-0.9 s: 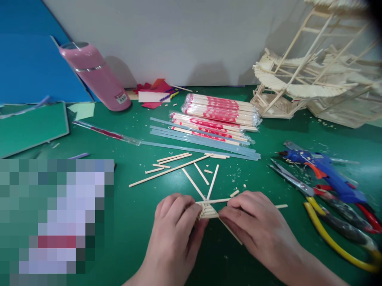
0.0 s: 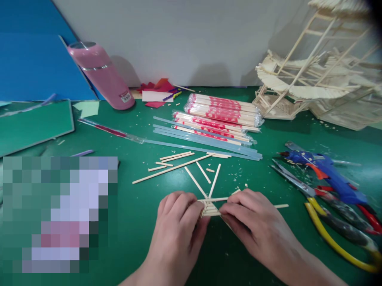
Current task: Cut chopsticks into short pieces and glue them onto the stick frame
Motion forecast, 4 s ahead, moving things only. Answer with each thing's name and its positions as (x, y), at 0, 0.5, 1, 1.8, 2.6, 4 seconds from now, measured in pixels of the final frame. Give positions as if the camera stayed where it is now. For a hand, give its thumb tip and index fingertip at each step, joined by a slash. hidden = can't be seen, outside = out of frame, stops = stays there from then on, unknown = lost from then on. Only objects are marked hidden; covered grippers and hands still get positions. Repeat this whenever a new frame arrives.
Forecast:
long wooden chopstick: (245, 210) (245, 210) (247, 211) (256, 217) outside (281, 189)
scissors with red and yellow handles: (328, 207) (328, 207) (328, 207) (328, 207) (328, 207) (317, 203)
left hand: (203, 215)/(208, 213) (203, 215)/(208, 212) (205, 215)/(208, 212) (180, 224)/(181, 208) (294, 240)/(289, 251) (304, 189)/(284, 208)
right hand: (227, 215)/(220, 217) (227, 215)/(220, 218) (226, 215)/(221, 219) (230, 218)/(226, 223) (298, 245)/(281, 241) (344, 232)/(336, 204)

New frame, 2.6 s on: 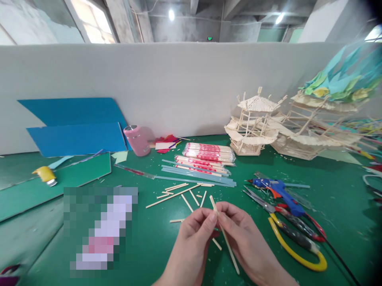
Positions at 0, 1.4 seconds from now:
long wooden chopstick: (224, 233) (217, 193)
left hand: (218, 213)/(221, 222) (223, 192)/(220, 203)
right hand: (218, 213)/(216, 216) (301, 242)/(294, 219)

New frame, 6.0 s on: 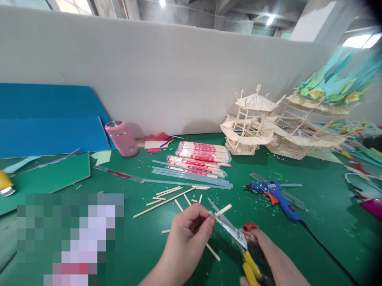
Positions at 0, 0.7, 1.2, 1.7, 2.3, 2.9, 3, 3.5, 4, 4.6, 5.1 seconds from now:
long wooden chopstick: (215, 216) (214, 221) (211, 217) (203, 208) (212, 221) (211, 223) (211, 220) (214, 222) (214, 223) (216, 223) (200, 200)
scissors with red and yellow handles: (245, 247) (244, 248) (243, 250) (233, 239) (239, 252) (242, 248) (241, 247) (241, 249) (243, 249) (244, 250) (267, 228)
left hand: (215, 218)/(213, 228) (213, 221)/(214, 235) (214, 218)/(215, 231) (205, 209)/(208, 218) (215, 221)/(214, 234) (217, 220)/(209, 231) (217, 219)/(210, 231) (220, 221)/(213, 236) (220, 221)/(211, 234) (224, 222)/(217, 237) (204, 199)/(203, 212)

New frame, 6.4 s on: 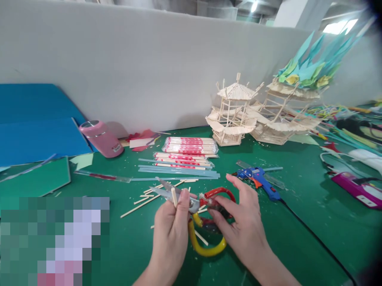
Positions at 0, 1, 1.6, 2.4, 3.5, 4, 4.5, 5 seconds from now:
long wooden chopstick: (175, 201) (167, 199) (177, 197) (185, 198) outside outside outside (142, 216)
scissors with red and yellow handles: (202, 213) (193, 219) (197, 221) (213, 214) (241, 212) stops
left hand: (188, 194)/(191, 216) (182, 192)/(186, 212) (188, 193)/(189, 213) (198, 193)/(200, 206) outside unknown
right hand: (216, 208)/(213, 201) (215, 228)/(209, 220) (211, 228)/(206, 220) (227, 211)/(219, 217) outside unknown

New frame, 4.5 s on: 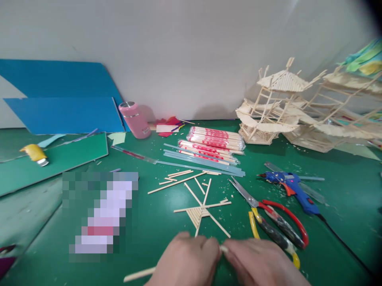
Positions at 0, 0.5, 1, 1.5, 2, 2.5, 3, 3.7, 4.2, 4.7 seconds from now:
long wooden chopstick: (173, 264) (165, 195) (171, 194) (172, 198) stops
short chopstick piece: hidden (234, 205) (232, 206) (216, 222) (208, 221) (204, 219) stops
left hand: (213, 256)/(213, 274) (194, 186)/(195, 194) (199, 189)/(203, 185) (214, 220)/(218, 233) (197, 226)/(201, 234) (199, 225)/(203, 227) (200, 225)/(205, 222) (199, 224)/(204, 224) stops
right hand: (230, 258)/(233, 269) (236, 205)/(223, 207) (232, 209)/(221, 204) (222, 226)/(219, 227) (214, 222)/(211, 226) (211, 220)/(206, 219) (211, 216)/(209, 217) (215, 216)/(213, 216) stops

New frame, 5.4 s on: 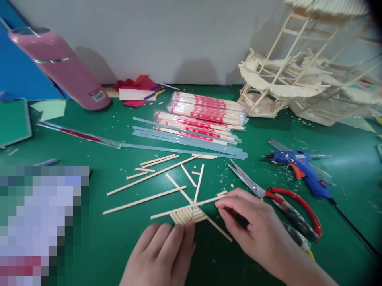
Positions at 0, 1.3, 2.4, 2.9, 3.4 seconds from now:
scissors with red and yellow handles: (278, 205) (278, 205) (273, 209) (286, 221) (276, 269)
short chopstick piece: (217, 205) (199, 222) (227, 250) (225, 242) (219, 255)
left hand: (187, 240)/(193, 230) (185, 242)/(195, 243) (235, 244)/(240, 270) (238, 251)/(239, 262) (223, 271)/(233, 267)
right hand: (226, 212)/(216, 213) (212, 221)/(207, 225) (291, 231)/(284, 202) (283, 237)/(278, 211) (284, 260)/(271, 250)

